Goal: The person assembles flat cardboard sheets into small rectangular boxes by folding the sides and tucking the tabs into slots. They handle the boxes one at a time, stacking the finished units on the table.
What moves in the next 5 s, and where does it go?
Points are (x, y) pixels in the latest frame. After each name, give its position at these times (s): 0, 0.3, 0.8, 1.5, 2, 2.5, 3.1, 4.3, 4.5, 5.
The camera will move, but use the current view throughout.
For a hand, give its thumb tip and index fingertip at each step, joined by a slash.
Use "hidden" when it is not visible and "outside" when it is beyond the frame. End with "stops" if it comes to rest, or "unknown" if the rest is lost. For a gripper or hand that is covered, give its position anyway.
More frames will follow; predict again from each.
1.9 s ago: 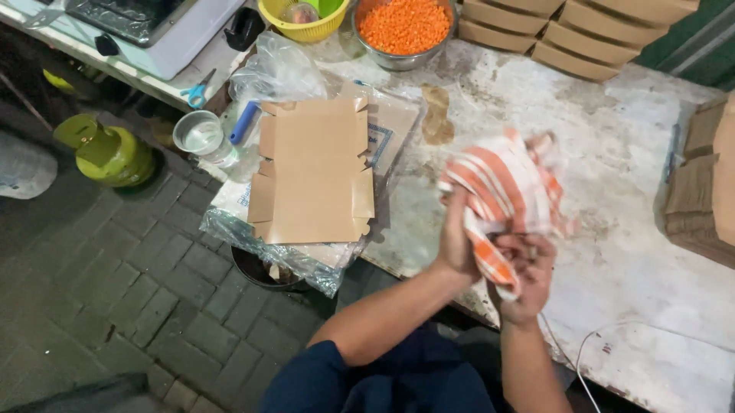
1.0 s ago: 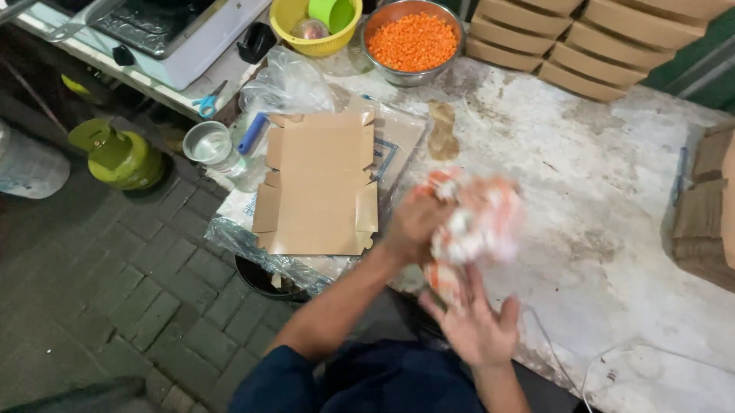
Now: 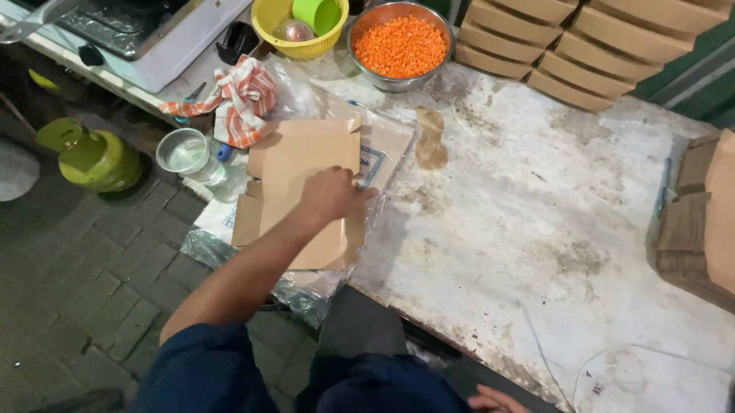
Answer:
brown cardboard box sheet: (301, 193) (301, 196) (303, 197) (306, 191) (324, 194) (307, 191) (305, 198) (315, 197) (316, 204) (324, 205)
left hand: (378, 190)/(346, 193) (362, 211)/(349, 214) (325, 214)/(316, 231) (328, 214)/(329, 216) (344, 203)/(335, 208) (337, 218)/(327, 221) (320, 216)/(326, 219) (329, 229)/(330, 233) (345, 238)/(341, 245) (334, 264)/(338, 263)
right hand: (495, 410)/(478, 386) (508, 308)/(498, 292) (619, 248)/(616, 242) (589, 250)/(587, 254) (557, 252)/(558, 249) (555, 252)/(555, 249) (561, 248)/(559, 246) (540, 246)/(538, 242) (405, 250)/(426, 215) (402, 207)/(417, 182)

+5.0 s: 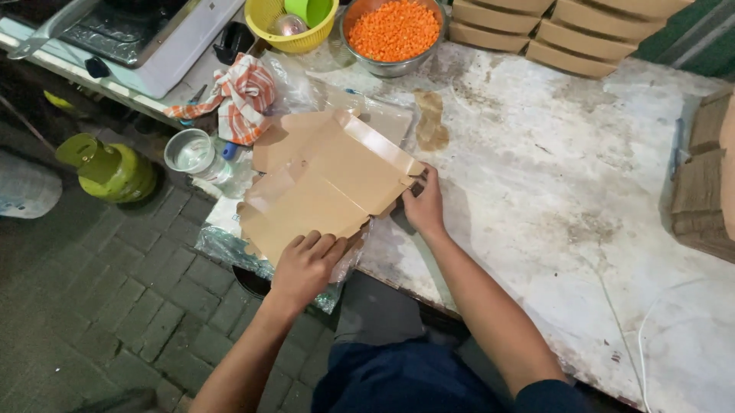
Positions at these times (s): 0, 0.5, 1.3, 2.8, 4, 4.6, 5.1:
brown cardboard box sheet: (325, 189) (328, 190) (352, 136) (528, 155) (525, 147) (535, 137) (533, 133)
brown cardboard box sheet: hidden hidden (367, 185) (309, 176) stops
left hand: (339, 246)/(343, 245) (404, 219)/(397, 195) (332, 205)/(348, 208) (550, 227)/(548, 227) (542, 217)/(538, 216) (531, 214)/(536, 213) (533, 217)/(536, 214)
right hand: (404, 188)/(417, 163) (407, 197)/(415, 178) (389, 185)/(400, 177) (584, 205)/(584, 190) (560, 210)/(560, 197) (543, 217)/(549, 221) (536, 227)/(544, 225)

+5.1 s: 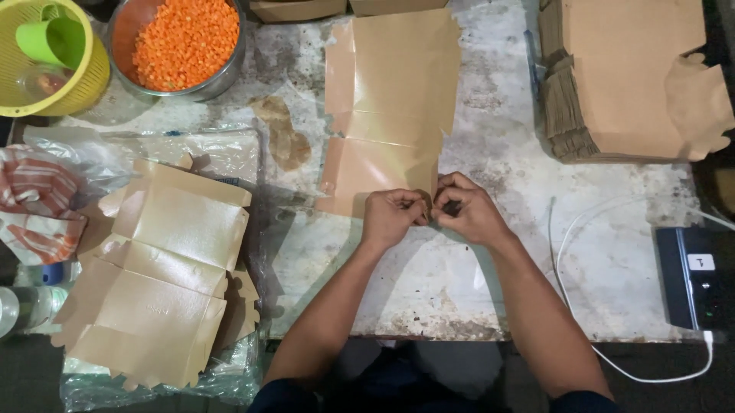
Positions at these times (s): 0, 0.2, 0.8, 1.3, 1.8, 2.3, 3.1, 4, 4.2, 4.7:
brown cardboard box sheet: (388, 115) (388, 113) (400, 110) (446, 96) (426, 119) (432, 114) (480, 93) stops
left hand: (424, 206)/(427, 201) (424, 205)/(425, 198) (423, 199)/(428, 189) (368, 165)/(358, 150) (388, 187)/(385, 173) (399, 191)/(394, 174) (417, 197)/(417, 183) stops
right hand: (432, 214)/(438, 208) (430, 216)/(436, 211) (426, 212)/(437, 199) (467, 172)/(486, 159) (437, 205)/(446, 173) (428, 205)/(434, 204) (432, 194)/(429, 195) (427, 192)/(427, 193) stops

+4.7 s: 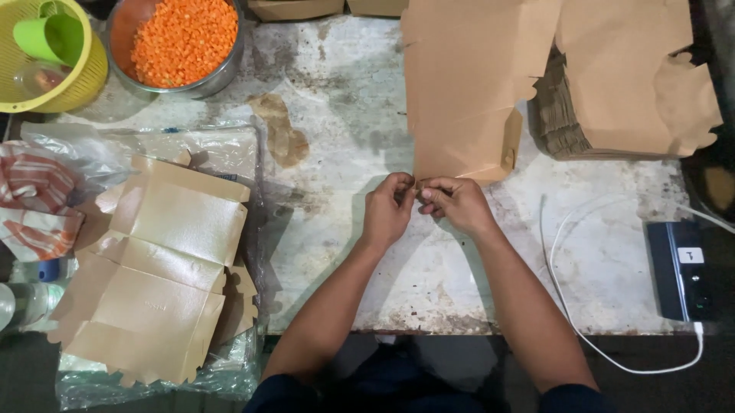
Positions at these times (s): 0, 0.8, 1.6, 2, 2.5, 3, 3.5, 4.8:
brown cardboard box sheet: (473, 89) (484, 94) (507, 101) (477, 93) (473, 89) (431, 131) (417, 126) (415, 173)
left hand: (411, 190)/(411, 181) (417, 197)/(413, 186) (421, 193)/(424, 189) (420, 197)/(411, 171) (419, 193)/(408, 162) (367, 182)/(350, 144) (375, 186)/(355, 147) (368, 166)/(349, 147)
right hand: (421, 190)/(422, 191) (427, 193)/(423, 188) (428, 196)/(425, 187) (423, 195)/(423, 183) (422, 198)/(428, 191) (474, 180)/(489, 167) (478, 167)/(486, 148) (472, 162)/(481, 141)

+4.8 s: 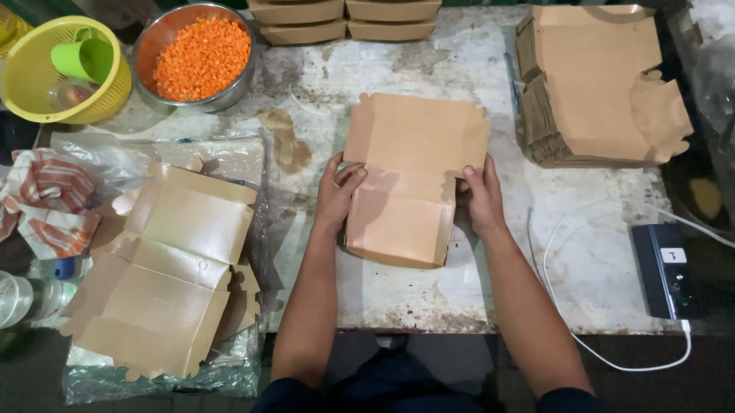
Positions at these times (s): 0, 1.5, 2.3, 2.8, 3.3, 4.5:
brown cardboard box sheet: (410, 178) (413, 166) (395, 169) (403, 166) (413, 148) (424, 128)
left hand: (366, 169)/(349, 154) (357, 169)/(351, 146) (363, 173)/(342, 179) (376, 192)/(353, 182) (381, 181)/(377, 186) (382, 180)/(384, 181)
right hand: (464, 168)/(472, 150) (530, 155)/(487, 142) (439, 194)/(446, 189) (442, 194)/(457, 177) (448, 185)/(465, 174) (475, 167)/(473, 159)

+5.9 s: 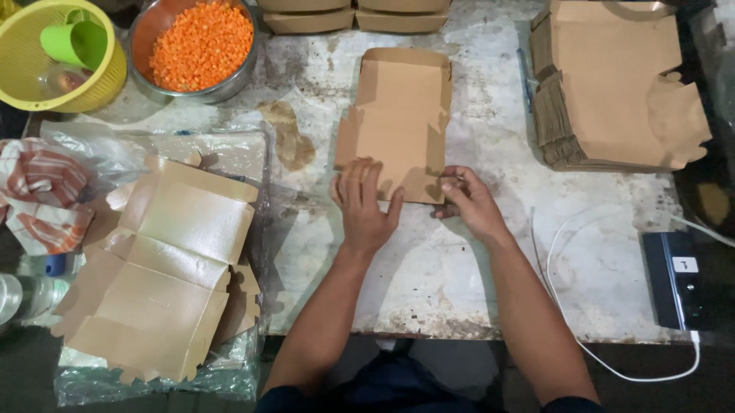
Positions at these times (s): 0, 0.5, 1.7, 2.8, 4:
brown cardboard box sheet: (396, 126) (396, 138) (371, 127) (373, 127) (369, 134)
left hand: (404, 187)/(382, 164) (409, 181)/(412, 177) (405, 201)/(403, 205) (416, 199)/(419, 200) (409, 198)/(418, 190)
right hand: (445, 183)/(445, 169) (418, 218)/(419, 203) (422, 199)/(432, 198) (421, 202)/(425, 194) (419, 202)/(424, 188)

